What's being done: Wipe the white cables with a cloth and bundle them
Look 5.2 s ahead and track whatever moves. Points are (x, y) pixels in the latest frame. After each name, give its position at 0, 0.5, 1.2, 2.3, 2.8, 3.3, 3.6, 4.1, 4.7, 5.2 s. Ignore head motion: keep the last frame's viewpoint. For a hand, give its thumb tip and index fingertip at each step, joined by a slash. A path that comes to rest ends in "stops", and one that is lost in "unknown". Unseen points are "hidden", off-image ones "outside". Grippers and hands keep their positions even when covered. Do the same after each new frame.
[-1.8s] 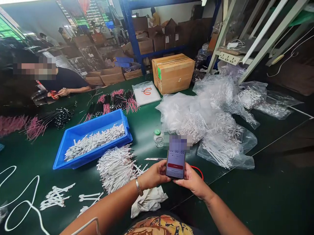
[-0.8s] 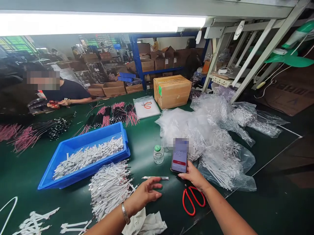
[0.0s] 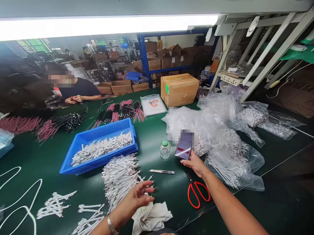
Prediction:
black smartphone: (185, 145) (178, 147) (185, 144) (176, 133) (172, 132) (177, 134) (176, 135) (173, 135) (164, 127) (162, 135)
clear bottle with green cap: (165, 149) (165, 149) (165, 149) (163, 150) (162, 148) (156, 147) (156, 150) stops
left hand: (151, 198)/(153, 184) (139, 209)/(141, 195) (136, 211)/(138, 197) (164, 162)/(155, 142) (166, 153)/(160, 142) (161, 151)/(152, 141) (157, 155)/(146, 145) (145, 166)/(137, 155) (120, 189)/(115, 179) (108, 199)/(107, 190)
right hand: (182, 160)/(183, 150) (179, 163)/(178, 152) (188, 161)/(186, 150) (177, 147)/(177, 139) (171, 138)/(170, 138) (169, 138)/(169, 137) (167, 136)/(167, 136) (167, 140)/(167, 139) (162, 133)/(161, 133) (164, 142)/(163, 142)

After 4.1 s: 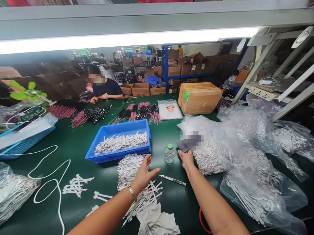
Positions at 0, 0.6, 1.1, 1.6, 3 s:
black smartphone: (189, 142) (179, 133) (176, 141) (172, 125) (176, 146)
left hand: (159, 168)/(151, 155) (134, 185)/(130, 174) (123, 191)/(122, 182) (120, 189)/(120, 184) (75, 234)/(76, 227)
right hand: (181, 147)/(181, 146) (177, 138)/(176, 138) (178, 148)/(177, 148) (171, 131)/(170, 131) (181, 150)/(180, 152)

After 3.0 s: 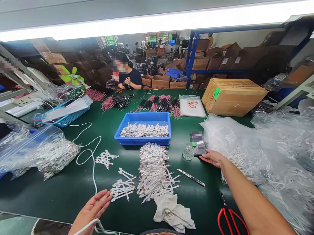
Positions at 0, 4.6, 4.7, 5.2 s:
black smartphone: (198, 144) (201, 144) (201, 145) (172, 199)
left hand: (108, 195)/(107, 189) (156, 201)/(159, 197) (160, 202)/(163, 202) (154, 191)/(175, 183)
right hand: (202, 149)/(200, 150) (201, 147)/(208, 145) (206, 149)/(210, 148) (172, 215)/(200, 205)

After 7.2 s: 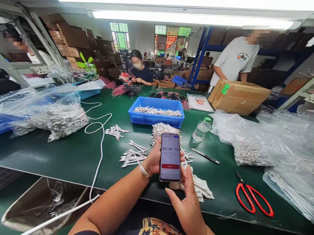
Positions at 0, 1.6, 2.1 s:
black smartphone: (170, 157) hidden (223, 130)
left hand: (160, 137)/(181, 147) (169, 144)/(190, 153) (170, 143)/(185, 153)

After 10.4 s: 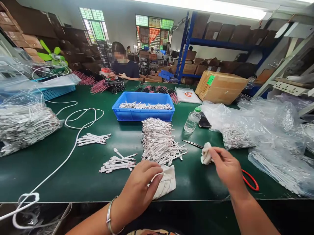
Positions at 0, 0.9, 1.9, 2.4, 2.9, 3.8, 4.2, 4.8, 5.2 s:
clear bottle with green cap: (192, 120) (192, 120) (200, 115) (188, 120) (185, 119) stops
white wiping cloth: (207, 153) (192, 187) (204, 125) (197, 113) (171, 180) (173, 181) stops
short white cable: (156, 176) hidden (156, 183) (161, 184) hidden hidden hidden hidden hidden
left hand: (160, 176)/(166, 172) (184, 175)/(183, 180) (135, 186)/(137, 184) (160, 194)/(166, 187) (164, 190)/(167, 184) stops
right hand: (211, 152)/(207, 152) (200, 171)/(188, 169) (214, 113)/(209, 114) (189, 111)/(194, 110) (176, 185)/(171, 188) (180, 179)/(175, 183) (181, 178)/(177, 185) (180, 183)/(177, 189) (179, 182)/(177, 188)

